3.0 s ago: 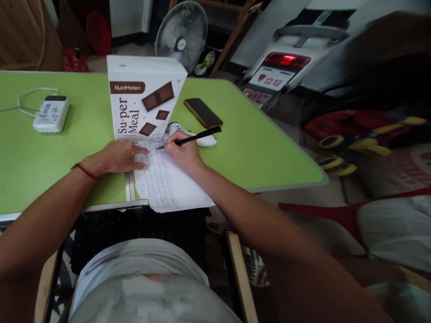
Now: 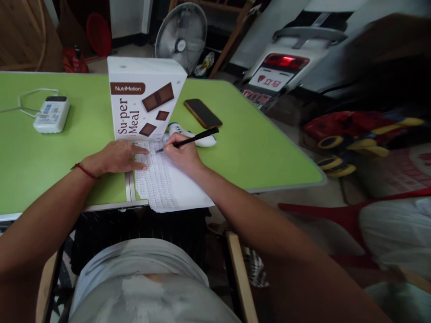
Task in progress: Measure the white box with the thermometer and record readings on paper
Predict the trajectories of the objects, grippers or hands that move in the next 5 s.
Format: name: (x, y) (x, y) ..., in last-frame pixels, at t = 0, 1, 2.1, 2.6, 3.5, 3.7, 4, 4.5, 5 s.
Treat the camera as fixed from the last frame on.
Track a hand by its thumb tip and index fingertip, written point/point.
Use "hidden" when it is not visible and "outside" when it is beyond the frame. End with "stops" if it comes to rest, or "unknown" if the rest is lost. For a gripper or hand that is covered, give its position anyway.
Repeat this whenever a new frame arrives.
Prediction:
black pen: (188, 140) (191, 139) (188, 141) (188, 141) (189, 141) (189, 141) (190, 140) (192, 140) (172, 156)
left hand: (145, 167)/(146, 154) (145, 168)/(146, 154) (145, 168)/(146, 154) (145, 168)/(147, 154) (145, 168)/(146, 154) (145, 168)/(146, 154) (146, 168)/(147, 154) (145, 168)/(146, 155) (132, 110)/(114, 104)
right hand: (164, 147)/(168, 149) (167, 145)/(171, 148) (164, 147)/(168, 150) (163, 149)/(168, 150) (165, 147)/(169, 150) (164, 147)/(170, 150) (166, 146)/(170, 150) (165, 146)/(171, 150) (187, 153)/(180, 155)

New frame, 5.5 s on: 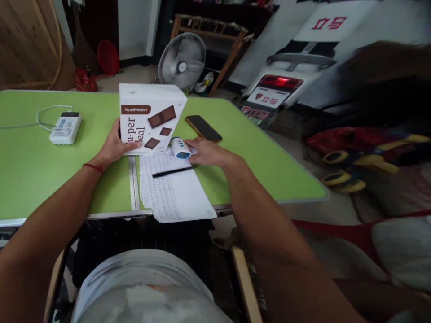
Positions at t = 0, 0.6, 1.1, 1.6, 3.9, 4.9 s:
white Super Meal box: (150, 120) (156, 128) (155, 128) (154, 127) (152, 121) (152, 121)
black pen: (172, 171) (172, 171) (172, 171) (172, 171) (175, 171) (186, 152)
white and blue infrared thermometer: (183, 149) (192, 132) (168, 142) (171, 140) (189, 149) (189, 149)
left hand: (143, 145)/(130, 119) (147, 148)/(134, 133) (147, 149)/(137, 133) (147, 150)/(139, 132) unknown
right hand: (188, 160)/(182, 151) (176, 142)/(170, 140) (157, 148)/(160, 149) (156, 146)/(158, 150) (184, 172)/(180, 172) (164, 155)/(167, 157)

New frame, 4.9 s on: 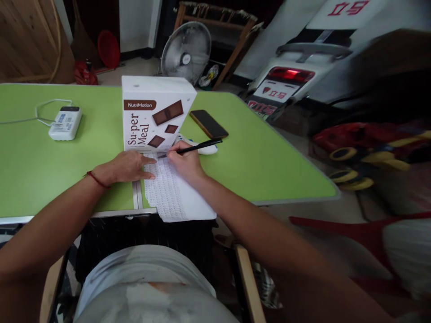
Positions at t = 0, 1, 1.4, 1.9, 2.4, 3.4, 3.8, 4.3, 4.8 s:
black pen: (191, 148) (191, 151) (194, 154) (208, 169) (209, 161) (193, 150) (190, 156) (192, 150) (190, 145)
left hand: (152, 177)/(154, 166) (153, 181)/(155, 168) (153, 183)/(153, 170) (153, 193)/(154, 178) (152, 191)/(152, 179) (150, 179)/(154, 167) (151, 182)/(155, 170) (151, 182)/(149, 176) (150, 179)/(154, 169)
right hand: (167, 151)/(171, 153) (168, 156)/(172, 158) (170, 159)/(173, 162) (173, 164)/(178, 167) (176, 161)/(179, 164) (170, 154)/(173, 157) (166, 158)/(166, 159) stops

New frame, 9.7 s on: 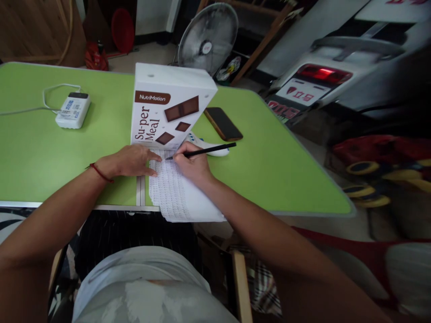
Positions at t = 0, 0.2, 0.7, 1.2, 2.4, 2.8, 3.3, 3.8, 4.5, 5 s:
white Super Meal box: (169, 107) (169, 107) (169, 107) (169, 107) (161, 111) (162, 110) (160, 110) (162, 112) stops
black pen: (201, 151) (201, 151) (203, 150) (203, 150) (171, 172) stops
white and blue infrared thermometer: (204, 145) (204, 145) (204, 145) (204, 145) (204, 145) (223, 107) (202, 118) (191, 116) (188, 121) (185, 123)
left hand: (154, 175)/(161, 162) (154, 176)/(161, 162) (154, 175)/(160, 161) (154, 175)/(161, 162) (152, 140)/(141, 108) (152, 134)/(138, 116) (151, 129)/(142, 123) (153, 133)/(143, 124) stops
right hand: (175, 156)/(179, 159) (176, 156)/(179, 158) (176, 155)/(180, 158) (176, 155)/(181, 158) (203, 153)/(195, 140) (205, 131)/(211, 120) (173, 136)/(170, 131) (167, 129)/(165, 127) (164, 129)/(162, 138) (161, 132)/(159, 140)

